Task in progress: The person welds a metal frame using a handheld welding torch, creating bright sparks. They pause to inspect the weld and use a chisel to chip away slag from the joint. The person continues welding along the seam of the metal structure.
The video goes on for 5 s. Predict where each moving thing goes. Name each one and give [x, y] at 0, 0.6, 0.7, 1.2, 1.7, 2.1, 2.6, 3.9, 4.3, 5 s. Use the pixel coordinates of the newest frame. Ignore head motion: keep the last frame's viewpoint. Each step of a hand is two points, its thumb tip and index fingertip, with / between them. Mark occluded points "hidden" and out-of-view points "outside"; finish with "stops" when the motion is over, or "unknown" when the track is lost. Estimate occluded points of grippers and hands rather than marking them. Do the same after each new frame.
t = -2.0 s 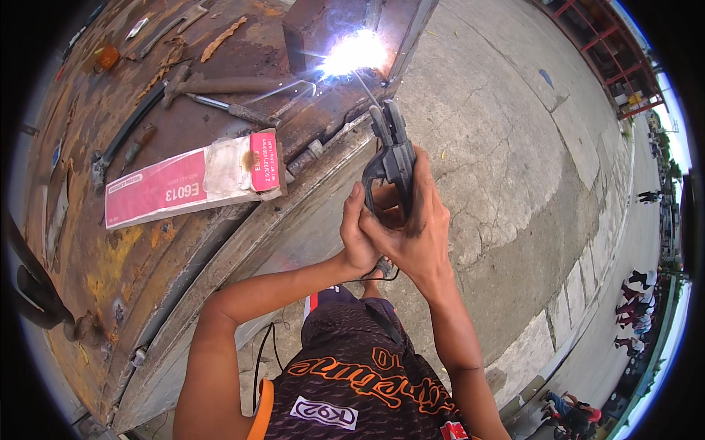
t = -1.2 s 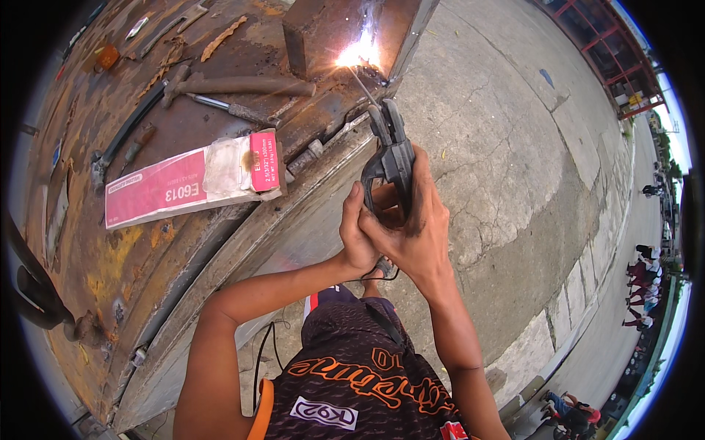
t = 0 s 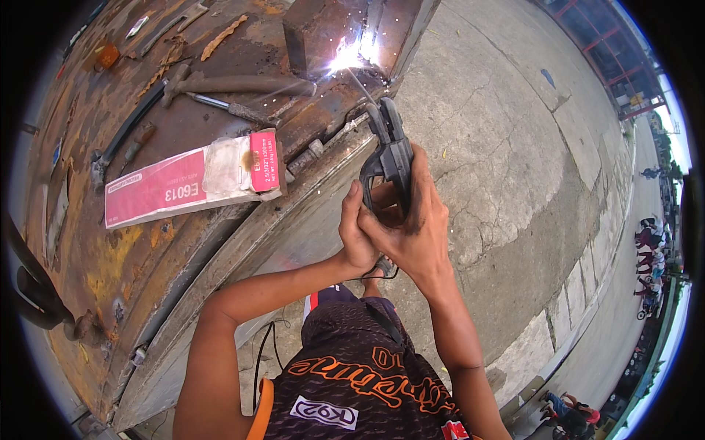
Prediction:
right hand: [367, 207]/[415, 142] [367, 207]/[413, 141] [367, 207]/[413, 142] [361, 208]/[413, 139] [363, 207]/[410, 139] [359, 208]/[410, 138] [359, 208]/[409, 137] [357, 210]/[405, 140] stops

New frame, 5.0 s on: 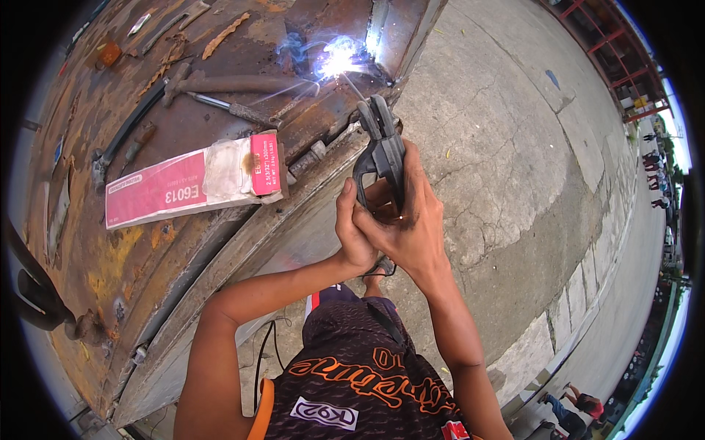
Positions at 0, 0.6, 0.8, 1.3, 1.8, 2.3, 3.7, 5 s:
right hand: [362, 204]/[406, 139] [357, 207]/[405, 136] [360, 203]/[406, 137] [355, 207]/[405, 134] [357, 203]/[404, 135] [357, 203]/[401, 133] [355, 202]/[396, 132] [352, 200]/[394, 131]

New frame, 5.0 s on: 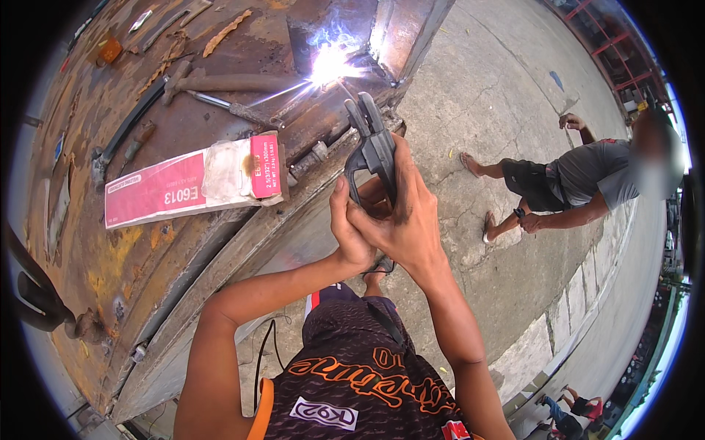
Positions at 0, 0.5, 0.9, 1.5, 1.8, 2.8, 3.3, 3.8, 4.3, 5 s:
right hand: [354, 202]/[398, 134] [354, 202]/[396, 133] [353, 202]/[396, 133] [352, 202]/[394, 132] [354, 203]/[392, 133] [353, 203]/[389, 131] stops

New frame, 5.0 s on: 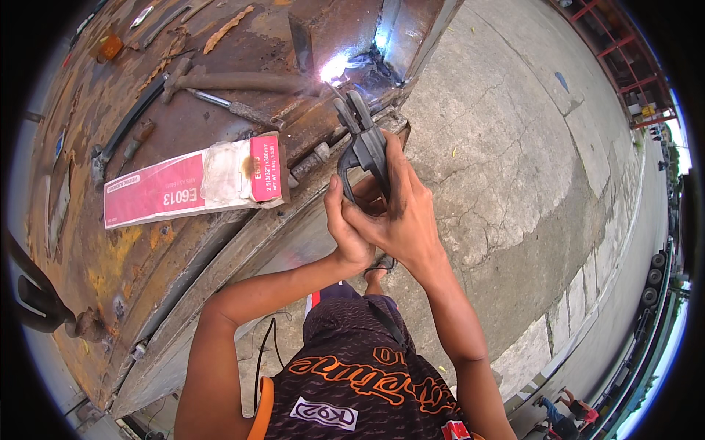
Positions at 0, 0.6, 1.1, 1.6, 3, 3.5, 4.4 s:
black welding electrode holder: [367, 146] [374, 151] [469, 260] [444, 252] [408, 289] [384, 289] [356, 313]
steel chisel with dark handle: [233, 107] [233, 107] [233, 107] [233, 107] outside [432, 44] [449, 53]
left hand: [323, 175]/[393, 177] [331, 175]/[393, 175] [447, 279]/[444, 280] [427, 314]/[430, 265] [389, 319]/[386, 302] [377, 321]/[369, 301] [365, 343]/[360, 337]
right hand: [352, 203]/[388, 130] [357, 201]/[396, 132] [439, 267]/[489, 251] [435, 280]/[474, 244] outside [408, 26]/[430, 12] [412, 42]/[429, 27]

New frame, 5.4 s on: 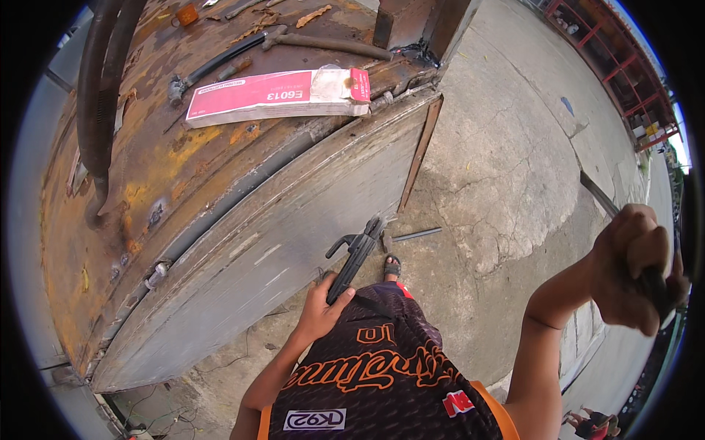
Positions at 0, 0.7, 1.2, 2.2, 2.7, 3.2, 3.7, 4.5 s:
black welding electrode holder: [356, 256] [390, 256] [351, 273] [336, 271] [346, 261] [353, 255] [346, 254] [335, 252]
steel chisel with dark handle: [626, 231] [567, 173] [484, 60] [462, 66] [461, 66] [464, 63] [440, 72] [454, 76]
left hand: [353, 289]/[346, 289] [394, 284]/[384, 285] [359, 303]/[353, 306] [332, 303]/[326, 302] [347, 292]/[339, 293] [355, 287]/[350, 287] [351, 288]/[346, 289] [342, 283]/[336, 285]
right hand: [653, 286]/[664, 230] [587, 140]/[566, 147] [470, 42]/[466, 51] [464, 51]/[457, 56] [449, 48]/[447, 56] [456, 47]/[453, 60] [426, 69]/[432, 65] [432, 66]/[452, 68]

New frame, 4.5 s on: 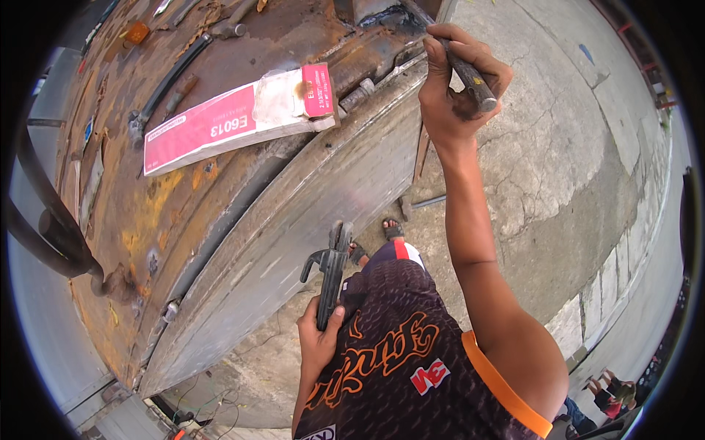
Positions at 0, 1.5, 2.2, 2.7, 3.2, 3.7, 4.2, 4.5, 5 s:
black welding electrode holder: [332, 271] [346, 276] [348, 274] [401, 243] [495, 178] [494, 128] [484, 109] [479, 99] [479, 105]
steel chisel with dark handle: [452, 55] [446, 26] [439, 20] [534, 68] [554, 102] [537, 66] [489, 63] [502, 68] [491, 63]
left hand: [339, 306]/[337, 303] [352, 312]/[349, 309] [355, 312]/[352, 309] [402, 281]/[392, 272] [506, 201]/[488, 203] [511, 145]/[496, 151] [502, 113]/[492, 126] [496, 103]/[488, 114] [496, 108]/[489, 120]
right hand: [416, 44]/[447, 44] [418, 16]/[432, 14] [418, 17]/[430, 15] [523, 65]/[536, 66] [551, 101]/[554, 101] [536, 64]/[536, 65] [486, 67]/[489, 68] [501, 78]/[498, 78] [487, 69]/[491, 71]

